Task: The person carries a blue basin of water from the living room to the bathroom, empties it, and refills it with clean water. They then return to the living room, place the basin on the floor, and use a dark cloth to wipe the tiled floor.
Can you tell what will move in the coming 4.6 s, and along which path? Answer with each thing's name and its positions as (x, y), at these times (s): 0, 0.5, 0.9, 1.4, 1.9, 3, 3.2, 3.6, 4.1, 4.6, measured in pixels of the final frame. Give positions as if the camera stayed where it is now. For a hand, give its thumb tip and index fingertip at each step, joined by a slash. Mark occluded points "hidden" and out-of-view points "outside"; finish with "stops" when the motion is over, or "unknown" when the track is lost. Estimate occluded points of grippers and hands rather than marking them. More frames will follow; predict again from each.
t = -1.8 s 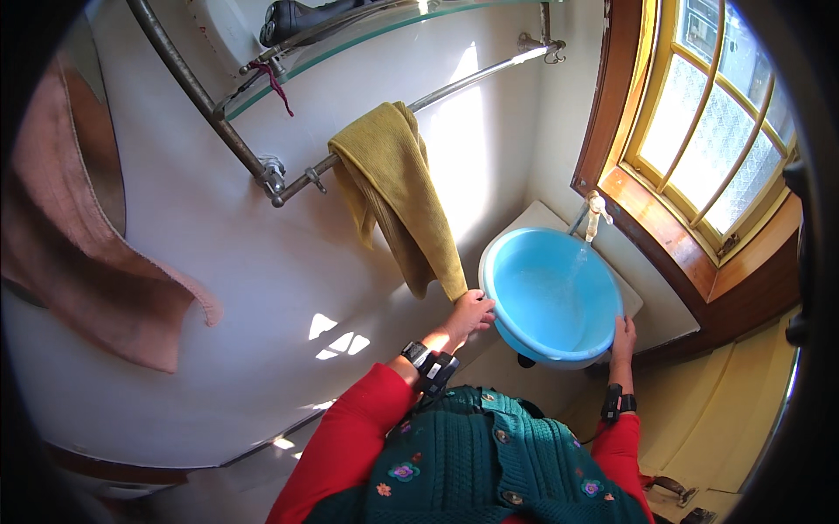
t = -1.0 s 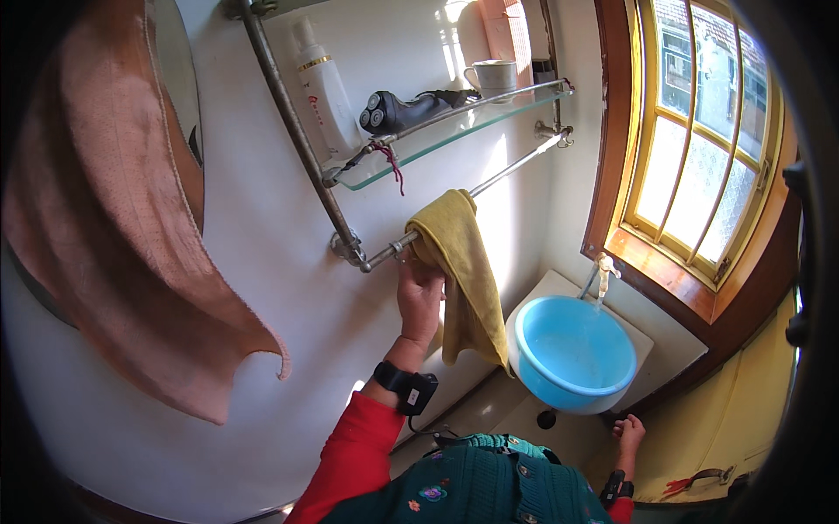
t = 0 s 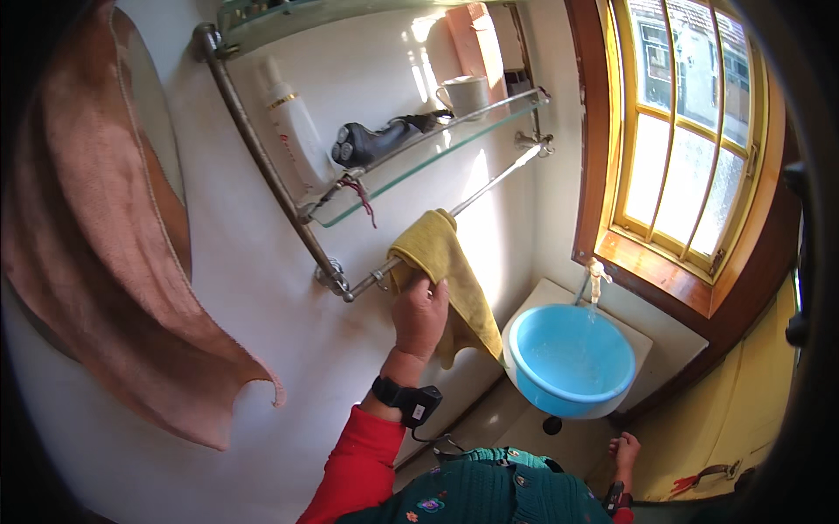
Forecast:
mustard yellow towel: (448, 282) (455, 315) (446, 295) (470, 315) (487, 313) (498, 340) stops
yellow and teal door with glass pane: (734, 413) (734, 413) (734, 413) (772, 386) (775, 367) (772, 364) (771, 347) (769, 338) (774, 289) (782, 301)
left hand: (449, 286)/(437, 284) (414, 238)/(409, 235) (401, 236)/(402, 216) (438, 271)/(421, 246) (515, 372)/(516, 364) (567, 435)/(576, 428) (568, 441)/(576, 435) (552, 444)/(556, 439) (539, 445)/(539, 435) (534, 444)/(539, 433)
right hand: (622, 441)/(622, 432) (617, 446)/(618, 439) (624, 466)/(631, 458) (648, 479)/(663, 468) (627, 484)/(633, 464) (631, 491)/(643, 469) (621, 490)/(631, 472) (619, 482)/(631, 481) (603, 476)/(612, 463) (608, 488)/(619, 460)

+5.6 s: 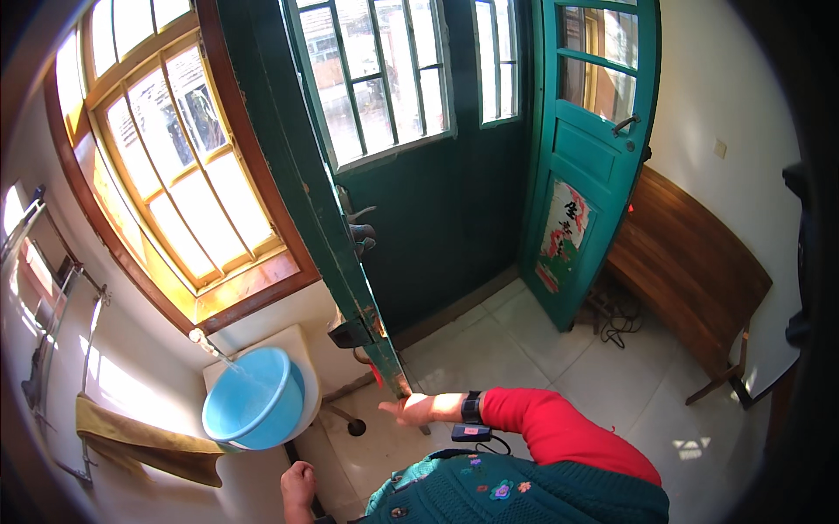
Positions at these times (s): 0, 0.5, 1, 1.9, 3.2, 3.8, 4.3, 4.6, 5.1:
yellow and teal door with glass pane: (328, 236) (318, 208) (309, 218) (320, 255) (332, 243) (339, 284) (242, 301) stops
left hand: (306, 470)/(311, 471) (300, 473)/(304, 472) (309, 479)/(313, 478) (317, 482)/(320, 481) (277, 456)/(281, 454) (272, 465)/(274, 462) (252, 457)/(252, 451) (241, 449)/(244, 448) (235, 440)/(239, 443)
right hand: (395, 419)/(388, 412) (387, 425)/(390, 419) (384, 425)/(380, 421) (391, 422)/(388, 415) (387, 419)/(378, 401) (413, 404)/(409, 385) (339, 377)/(336, 369) (292, 351)/(290, 346) (220, 339)/(220, 327)

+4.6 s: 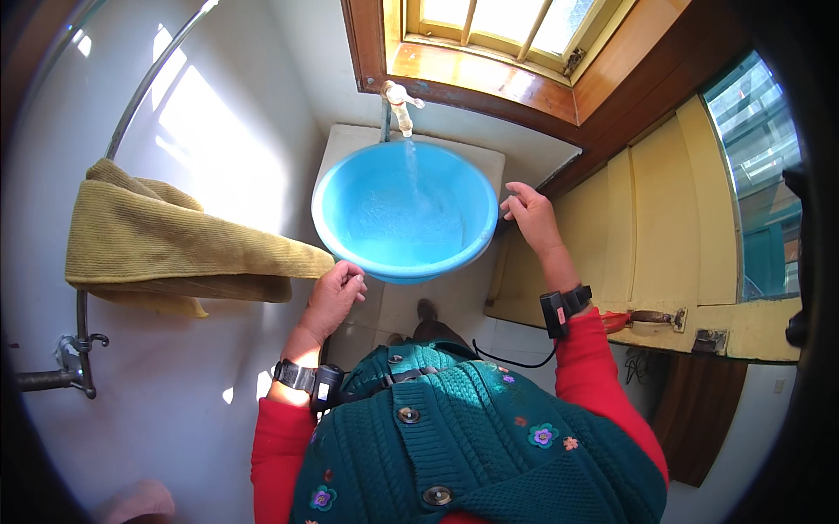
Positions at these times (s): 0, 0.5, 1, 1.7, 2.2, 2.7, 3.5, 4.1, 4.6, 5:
left hand: (360, 277)/(364, 277) (355, 259)/(351, 259) (360, 272)/(347, 261) (365, 266)/(360, 261) (365, 265)/(360, 263) (364, 263)/(361, 261) (365, 261)/(358, 257) (373, 248)/(356, 248) stops
right hand: (512, 199)/(506, 187) (429, 120)/(431, 102) (411, 108)/(411, 93) (409, 102)/(404, 96) (411, 101)/(401, 95) (425, 94)/(415, 79) (414, 93)/(388, 100) stops

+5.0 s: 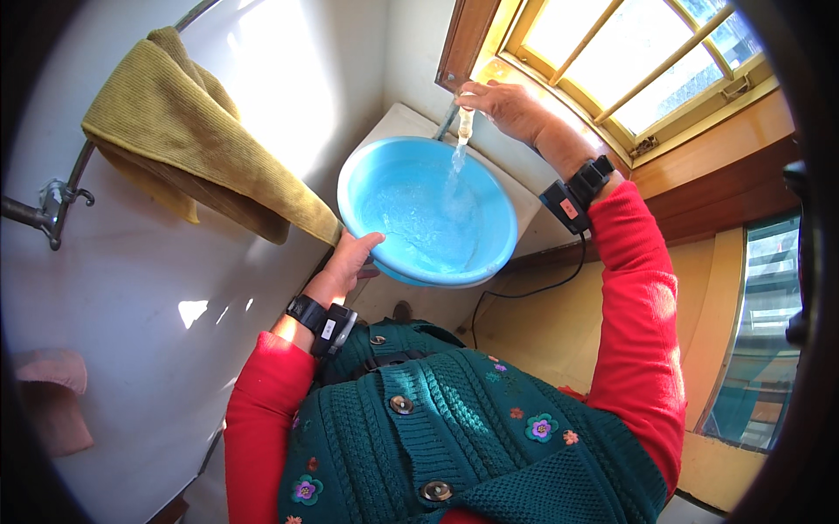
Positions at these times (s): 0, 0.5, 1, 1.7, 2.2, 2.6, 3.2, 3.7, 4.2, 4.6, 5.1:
left hand: (383, 234)/(371, 222) (382, 235)/(371, 222) (383, 235)/(372, 224) (382, 236)/(373, 224) (382, 238)/(371, 224) (383, 238)/(370, 225) (372, 224)/(358, 213) (373, 226)/(358, 213) (372, 228)/(363, 215) (372, 223)/(361, 213) (366, 224)/(357, 203)
right hand: (481, 106)/(458, 103) (484, 106)/(457, 103) (483, 108)/(457, 103) (482, 106)/(463, 104) (482, 108)/(465, 105) (480, 110)/(465, 106) (480, 109)/(463, 106) (482, 111)/(466, 106) (475, 116)/(465, 102) (490, 135)/(477, 101) (496, 228)/(499, 224)

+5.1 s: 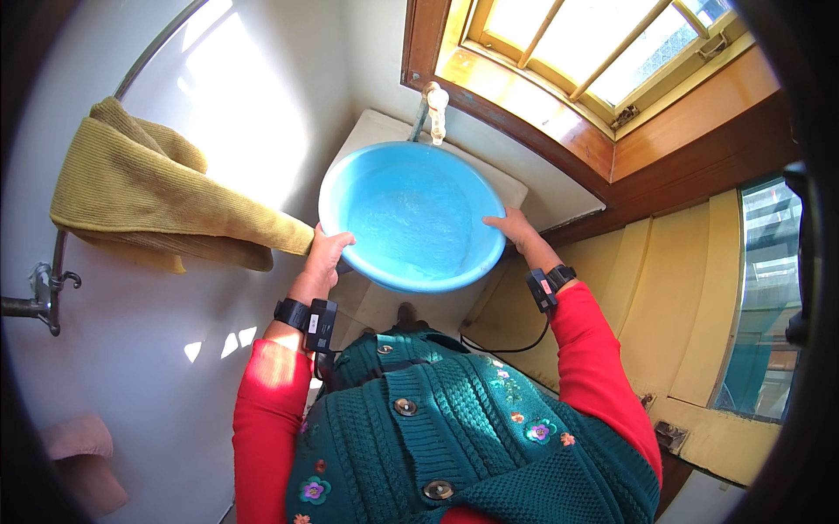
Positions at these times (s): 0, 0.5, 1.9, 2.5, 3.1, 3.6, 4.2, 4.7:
blue plastic basin: (413, 216) (415, 226) (441, 439) outside outside outside outside outside
left hand: (353, 239)/(341, 218) (346, 248)/(339, 218) (364, 423)/(382, 390) outside/(515, 518) outside outside outside outside
right hand: (485, 220)/(488, 216) (493, 238)/(491, 232) (467, 473)/(469, 465) outside outside outside outside outside

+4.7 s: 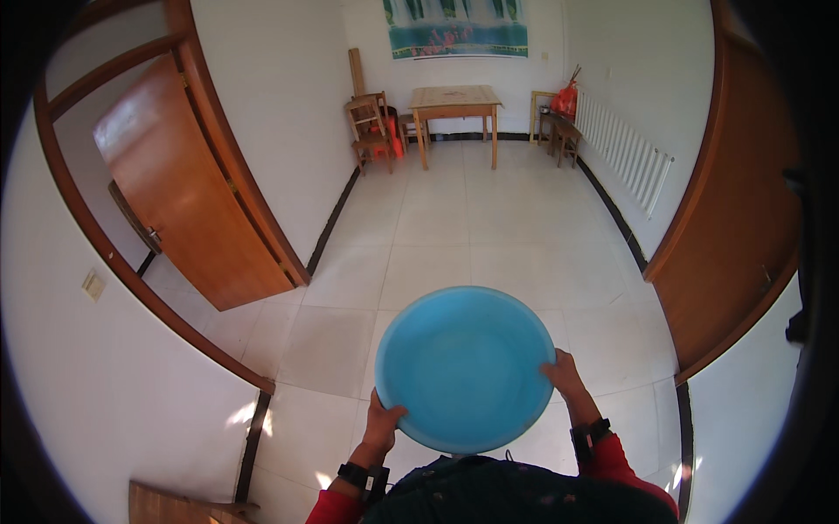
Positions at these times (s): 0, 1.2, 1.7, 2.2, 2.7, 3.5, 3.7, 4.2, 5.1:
blue plastic basin: (465, 369) (314, 252) (274, 242) (249, 244) (253, 259) (233, 270) (219, 273) (185, 285) (146, 302)
left hand: (403, 410)/(391, 383) (276, 282)/(273, 274) (246, 272)/(244, 269) (220, 271)/(218, 268) (231, 290)/(226, 289) (222, 296)/(217, 303) (211, 299)/(205, 306) (179, 307)/(174, 317) (140, 323)/(136, 328)
right hand: (543, 367)/(540, 359) (362, 238)/(365, 239) (305, 224)/(309, 225) (277, 229)/(283, 230) (284, 232)/(284, 233) (257, 238)/(258, 240) (241, 242)/(242, 243) (202, 255)/(203, 256) (160, 276)/(161, 277)

